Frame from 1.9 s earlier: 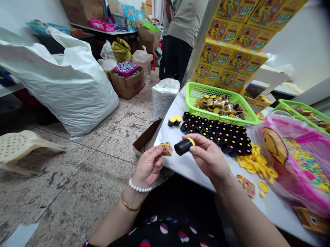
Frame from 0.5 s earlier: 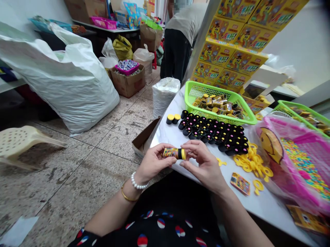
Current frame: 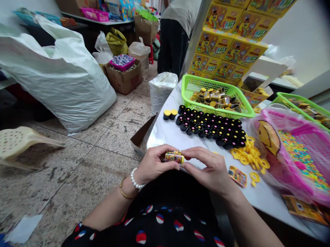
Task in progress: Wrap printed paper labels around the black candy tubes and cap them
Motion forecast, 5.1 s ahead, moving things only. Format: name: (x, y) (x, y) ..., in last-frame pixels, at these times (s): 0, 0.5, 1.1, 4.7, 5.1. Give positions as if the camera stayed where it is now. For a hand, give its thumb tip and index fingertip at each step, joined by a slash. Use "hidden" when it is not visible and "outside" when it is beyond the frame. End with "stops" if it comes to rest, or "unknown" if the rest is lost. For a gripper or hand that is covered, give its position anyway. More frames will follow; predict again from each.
black candy tube with yellow cap: (175, 158) (184, 145) (226, 127) hidden hidden
printed yellow label sleeve: (173, 157) (181, 145) (224, 126) hidden hidden
black candy tube with yellow cap: (174, 115) (174, 115) (174, 115) hidden (183, 136)
left hand: (181, 167)/(180, 155) (189, 147)/(189, 140) (236, 131)/(227, 124) unknown
right hand: (186, 162)/(182, 155) (193, 152)/(193, 145) (239, 127)/(227, 125) (268, 180)/(261, 173) (262, 174)/(257, 168)

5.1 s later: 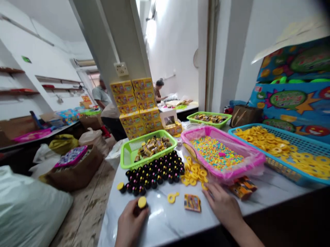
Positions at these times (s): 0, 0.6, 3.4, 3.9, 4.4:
right hand: (207, 190)/(205, 185) (209, 196)/(209, 194) unknown

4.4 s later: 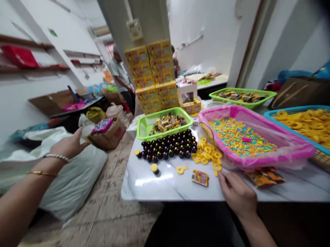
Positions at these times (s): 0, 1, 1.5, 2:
black candy tube with yellow cap: (155, 169) (155, 169) (154, 172) (161, 176)
right hand: (221, 176)/(219, 174) (210, 176)/(210, 175) (182, 195)/(180, 197) (181, 186)/(179, 185)

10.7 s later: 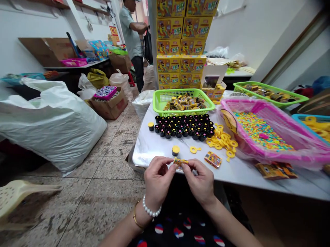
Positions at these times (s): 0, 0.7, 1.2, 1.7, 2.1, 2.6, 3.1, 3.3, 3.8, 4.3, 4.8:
black candy tube with yellow cap: (176, 151) (176, 151) (175, 152) (183, 151) (180, 155) (187, 150) (181, 154) (181, 154) (183, 150) (173, 154) (180, 157)
printed yellow label sleeve: (180, 162) (168, 162) (164, 158) (168, 154) (168, 155) (166, 152) (167, 152) (169, 153) (176, 149) (169, 154) (178, 156)
left hand: (176, 165)/(175, 163) (166, 165)/(165, 164) (161, 157)/(159, 165) (167, 152)/(167, 155) (168, 153)/(169, 157) (166, 152)/(169, 155) (170, 151)/(171, 156) (170, 152)/(171, 157) (167, 153)/(164, 146) unknown
right hand: (184, 165)/(183, 168) (172, 166)/(171, 169) (175, 154)/(171, 147) (181, 151)/(185, 147) (178, 155)/(181, 148) (187, 151)/(188, 143) (178, 155)/(181, 149) (178, 156)/(181, 148) (183, 156)/(184, 147) (182, 160)/(179, 149) (187, 162)/(187, 156)

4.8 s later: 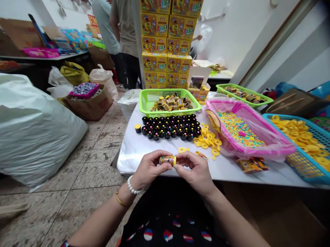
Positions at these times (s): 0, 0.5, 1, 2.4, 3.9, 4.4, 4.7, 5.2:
black candy tube with yellow cap: (169, 161) (166, 162) (166, 160) (167, 163) (166, 166) (165, 162) (172, 107) hidden
printed yellow label sleeve: (167, 161) (164, 161) (164, 159) (165, 163) (164, 166) (163, 161) (170, 106) hidden
left hand: (173, 166)/(172, 157) (171, 167)/(170, 159) (170, 161)/(169, 156) (171, 170)/(170, 160) (170, 169)/(168, 161) (164, 163)/(165, 156) (159, 163)/(161, 156) (138, 147)/(138, 145)
right hand: (176, 166)/(176, 159) (174, 168)/(173, 162) (172, 167)/(173, 158) (174, 169)/(173, 161) (173, 168)/(171, 162) (169, 173)/(163, 161) (171, 116)/(174, 106) (200, 151)/(200, 151)

